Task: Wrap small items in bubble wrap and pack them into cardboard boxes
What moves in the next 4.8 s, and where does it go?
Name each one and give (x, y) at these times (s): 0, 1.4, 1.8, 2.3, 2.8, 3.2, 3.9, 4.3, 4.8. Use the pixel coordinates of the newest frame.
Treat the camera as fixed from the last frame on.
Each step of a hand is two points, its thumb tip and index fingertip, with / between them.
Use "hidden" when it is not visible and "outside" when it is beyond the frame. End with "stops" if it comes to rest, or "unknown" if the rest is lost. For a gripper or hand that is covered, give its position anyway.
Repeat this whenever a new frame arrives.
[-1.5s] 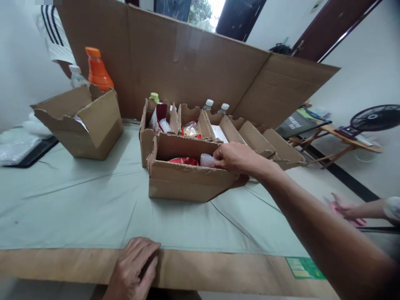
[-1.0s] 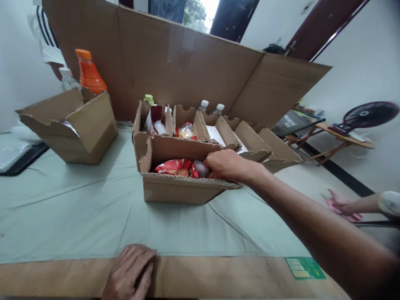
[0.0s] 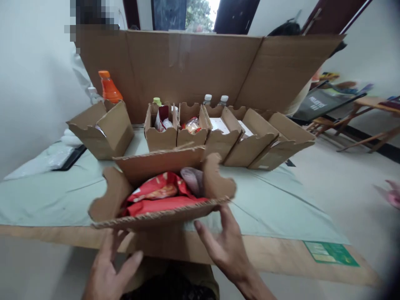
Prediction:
cardboard box with red snack packet: (164, 196) (108, 167) (117, 147) (129, 132) stops
cardboard box with white and purple packs: (104, 131) (104, 131) (104, 131) (104, 131) (92, 147) (92, 174) (194, 160) stops
bubble wrap sheet: (41, 163) (41, 163) (41, 163) (41, 163) (41, 163) (41, 163) (41, 163) (50, 156) (93, 174)
small bubble wrap roll: (193, 179) (123, 145) (125, 133) (132, 119) stops
left hand: (136, 239)/(123, 211) (130, 223)/(106, 204) (135, 197)/(122, 176) (107, 153)/(98, 136) (88, 161)/(89, 161) (40, 189)/(8, 177) (167, 212)/(172, 193) (67, 149)/(58, 144) (113, 197)/(113, 193)
right hand: (201, 211)/(205, 195) (139, 177)/(142, 160) (147, 171)/(145, 167) (152, 171)/(150, 165) (151, 170)/(151, 164) (146, 173)/(146, 166) (209, 171)/(212, 168) unknown

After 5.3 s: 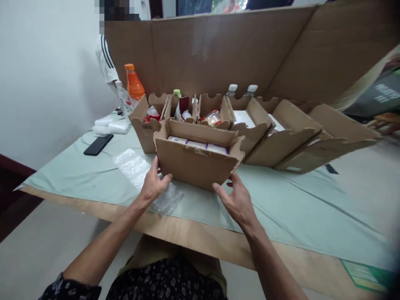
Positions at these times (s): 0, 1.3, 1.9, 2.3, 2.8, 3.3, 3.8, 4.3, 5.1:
cardboard box with white and purple packs: (197, 156) (217, 149) stops
bubble wrap sheet: (143, 177) (188, 199) (208, 208) (216, 210) (198, 214) (167, 215) (163, 190) stops
left hand: (170, 173)/(164, 154) (164, 207)/(168, 199) (180, 216)/(184, 198) (173, 207)/(175, 193) (152, 190)/(149, 186) (157, 188)/(162, 175) (150, 209)/(153, 195) (152, 214)/(154, 198) (155, 213)/(156, 202)
right hand: (217, 182)/(221, 170) (239, 209)/(224, 207) (197, 219)/(195, 200) (269, 221)/(265, 211) (248, 233)/(246, 223) (179, 253)/(172, 243) (189, 212)/(189, 194) (178, 218)/(167, 213) (174, 213)/(167, 210)

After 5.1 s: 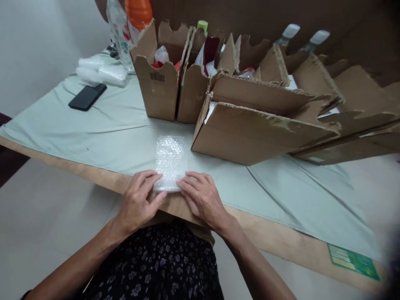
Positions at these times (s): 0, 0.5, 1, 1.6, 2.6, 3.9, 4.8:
bubble wrap sheet: (171, 164) (171, 165) (171, 171) (179, 190) outside (202, 185) (219, 188)
left hand: (161, 189)/(164, 177) (163, 181)/(164, 170) (162, 174)/(163, 164) (176, 192)/(176, 182) (222, 139)/(232, 140) (176, 171)/(169, 138) (167, 168)/(166, 162)
right hand: (183, 190)/(175, 186) (184, 189)/(178, 180) (180, 189)/(175, 177) (188, 199)/(187, 178) outside (230, 187)/(225, 185) (292, 203)/(288, 200)

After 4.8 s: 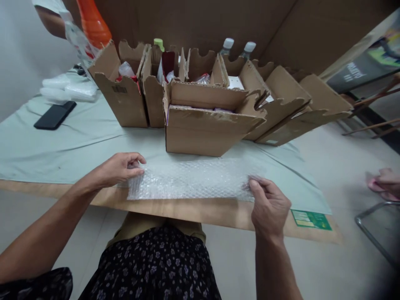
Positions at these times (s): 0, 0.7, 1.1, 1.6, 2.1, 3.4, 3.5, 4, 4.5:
bubble wrap sheet: (193, 180) (175, 184) (168, 179) (166, 181) (166, 183) (171, 184) (171, 183) (178, 188) (182, 185)
left hand: (143, 170)/(143, 166) (177, 178)/(177, 171) (154, 172)/(153, 155) (151, 176)/(150, 157) (147, 176)/(144, 173) (144, 183)/(144, 170) (140, 182)/(133, 164) (157, 184)/(157, 186) (158, 181)/(160, 178)
right hand: (250, 180)/(248, 178) (182, 196)/(178, 184) (183, 186)/(178, 181) (182, 186)/(177, 183) (187, 172)/(189, 175) (191, 176)/(194, 177) (194, 177)/(199, 179) (207, 185)/(213, 185) (211, 178)/(209, 178)

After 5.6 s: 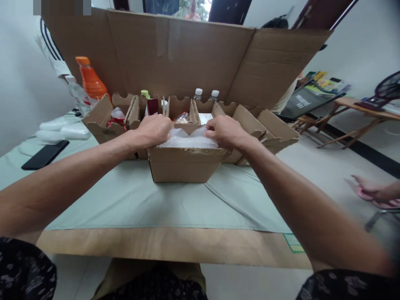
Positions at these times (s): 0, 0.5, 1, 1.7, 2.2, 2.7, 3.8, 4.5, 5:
cardboard box with white and purple packs: (186, 157) (186, 157) (186, 157) (186, 157) (185, 157) (136, 167) (156, 175) (104, 143) (75, 124)
bubble wrap sheet: (189, 139) (185, 141) (185, 144) (185, 142) (183, 145) (137, 153) (154, 166) (106, 131) (80, 111)
left hand: (165, 135)/(166, 136) (165, 134)/(162, 136) (171, 137)/(168, 143) (158, 155)/(157, 139) (159, 161)/(153, 141) (105, 183)/(89, 154) (134, 205)/(117, 162) unknown
right hand: (208, 133)/(207, 133) (206, 129)/(212, 135) (203, 129)/(214, 141) (214, 156)/(217, 138) (210, 163)/(215, 146) (180, 182)/(190, 155) (184, 193)/(190, 178) (134, 193)/(131, 175) (136, 194)/(130, 184)

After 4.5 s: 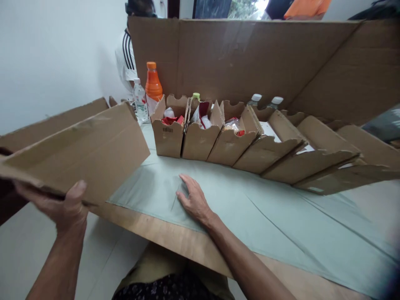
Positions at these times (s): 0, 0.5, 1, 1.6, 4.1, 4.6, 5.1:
cardboard box with white and purple packs: (165, 142) (142, 122) (141, 124) (141, 124) hidden hidden hidden
bubble wrap sheet: (165, 131) (145, 111) (147, 111) hidden hidden hidden hidden
right hand: (178, 193)/(177, 176) (179, 195)/(174, 184) (176, 194)/(174, 189) (208, 296)/(198, 279) (328, 159)/(330, 156) (333, 181)/(325, 175) outside

